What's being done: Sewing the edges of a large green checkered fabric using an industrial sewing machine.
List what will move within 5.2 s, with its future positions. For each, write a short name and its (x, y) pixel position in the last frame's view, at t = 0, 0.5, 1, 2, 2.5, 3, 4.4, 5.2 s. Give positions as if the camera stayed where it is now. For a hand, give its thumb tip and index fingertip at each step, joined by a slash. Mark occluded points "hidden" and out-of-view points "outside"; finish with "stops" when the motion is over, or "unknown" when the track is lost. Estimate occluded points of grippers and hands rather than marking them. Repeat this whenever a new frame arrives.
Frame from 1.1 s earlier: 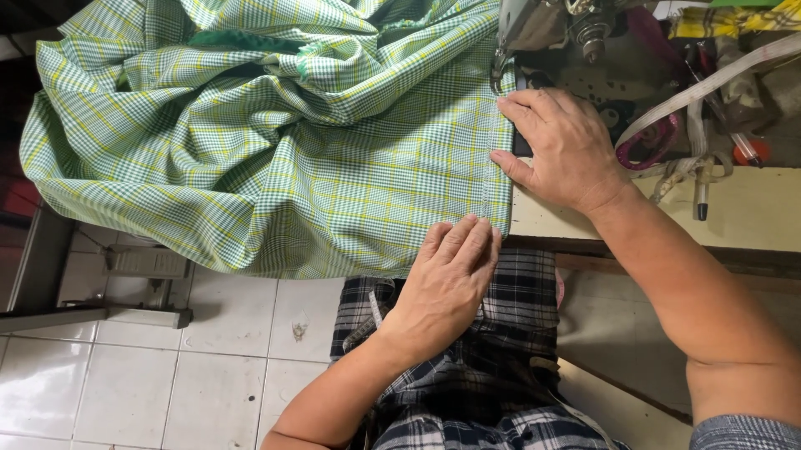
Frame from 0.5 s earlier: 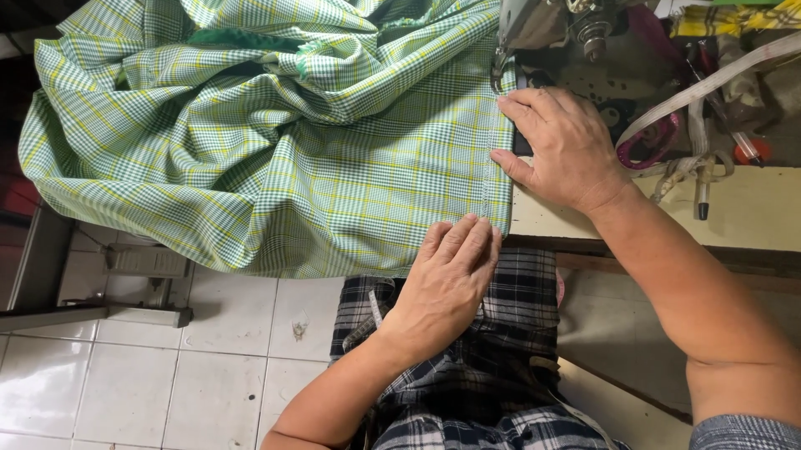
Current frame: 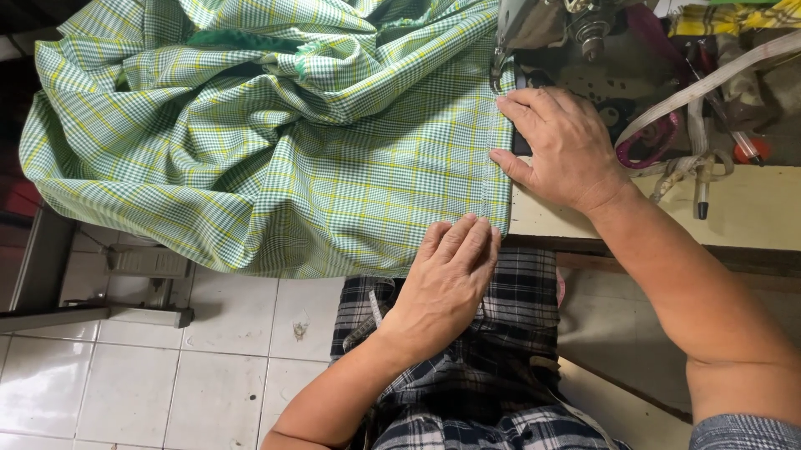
left hand: (476, 261)/(498, 233) (476, 261)/(498, 232) (477, 261)/(498, 232) (479, 260)/(500, 232) (479, 262)/(502, 231) (481, 262)/(504, 229) (497, 250)/(507, 216) (484, 245)/(507, 215)
right hand: (494, 154)/(500, 102) (494, 155)/(499, 102) (495, 154)/(500, 102) (495, 154)/(500, 102) (497, 154)/(500, 101) (497, 152)/(502, 99) (505, 140)/(507, 93) (504, 138)/(510, 95)

